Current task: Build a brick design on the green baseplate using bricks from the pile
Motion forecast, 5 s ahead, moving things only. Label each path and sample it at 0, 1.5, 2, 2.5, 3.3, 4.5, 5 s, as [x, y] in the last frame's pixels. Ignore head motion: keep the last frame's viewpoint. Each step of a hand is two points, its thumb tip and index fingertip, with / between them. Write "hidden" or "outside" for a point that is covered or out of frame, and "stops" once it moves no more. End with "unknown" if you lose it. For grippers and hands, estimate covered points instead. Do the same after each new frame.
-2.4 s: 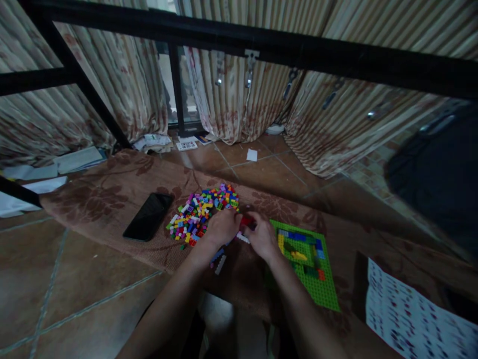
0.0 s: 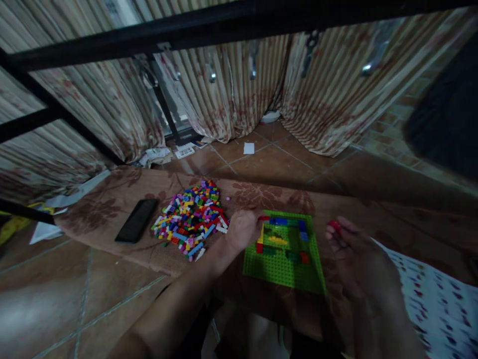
small lime green brick: hidden hidden [230, 216] [252, 214] [270, 219] [271, 218] hidden
left hand: [257, 223]/[261, 222] [203, 226]/[210, 226] [228, 220]/[236, 217] [255, 217]/[257, 213] [268, 221]/[270, 218] stops
right hand: [338, 227]/[339, 221] [211, 200]/[213, 199] [231, 219]/[231, 219] [311, 222]/[304, 221] [327, 224]/[319, 221] [312, 220]/[307, 214] [281, 224]/[277, 221]

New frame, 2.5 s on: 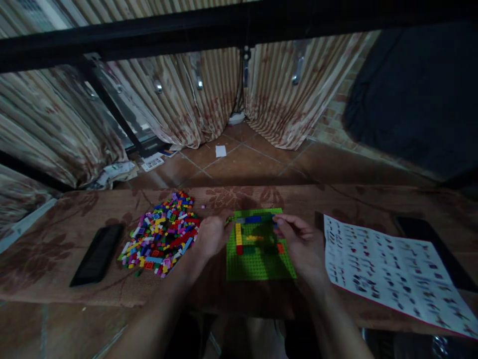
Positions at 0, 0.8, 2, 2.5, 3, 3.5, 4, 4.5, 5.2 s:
small lime green brick: [229, 219] [248, 220] [248, 219] hidden hidden hidden hidden hidden hidden
left hand: [232, 222]/[234, 217] [245, 223]/[247, 219] [247, 223]/[247, 219] [246, 221]/[247, 220] [247, 222]/[247, 219] [247, 223]/[248, 221] [248, 224]/[247, 220] [249, 225]/[249, 219] [253, 223]/[252, 221]
right hand: [278, 218]/[274, 218] [293, 217]/[287, 214] [281, 214]/[277, 210] [258, 223]/[254, 221] stops

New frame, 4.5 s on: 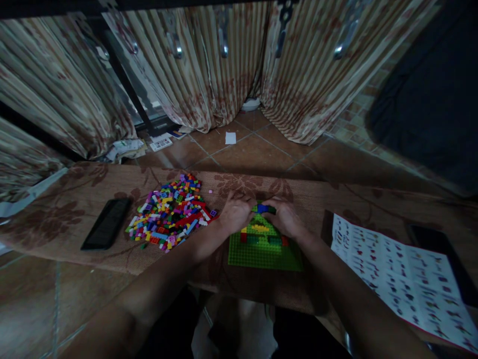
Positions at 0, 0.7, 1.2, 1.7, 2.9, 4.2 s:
left hand: [255, 214]/[255, 208] [259, 212]/[258, 210] [258, 212]/[257, 211] [258, 213]/[257, 210] [258, 213]/[259, 209] [235, 208]/[240, 199]
right hand: [264, 213]/[259, 208] [263, 213]/[259, 209] [264, 212]/[262, 211] [268, 215]/[266, 201] [278, 208]/[275, 196] [299, 211]/[295, 206]

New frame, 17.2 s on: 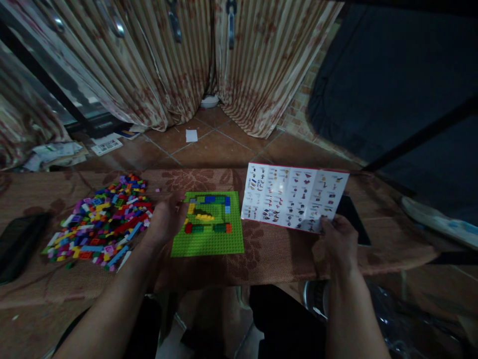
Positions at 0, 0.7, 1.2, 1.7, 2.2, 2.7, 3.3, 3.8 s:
left hand: [186, 203]/[185, 195] [187, 203]/[188, 197] [186, 204]/[188, 196] [182, 205]/[187, 197] [181, 205]/[186, 200] [183, 207]/[188, 200] [174, 196]/[173, 191] [181, 199]/[181, 196]

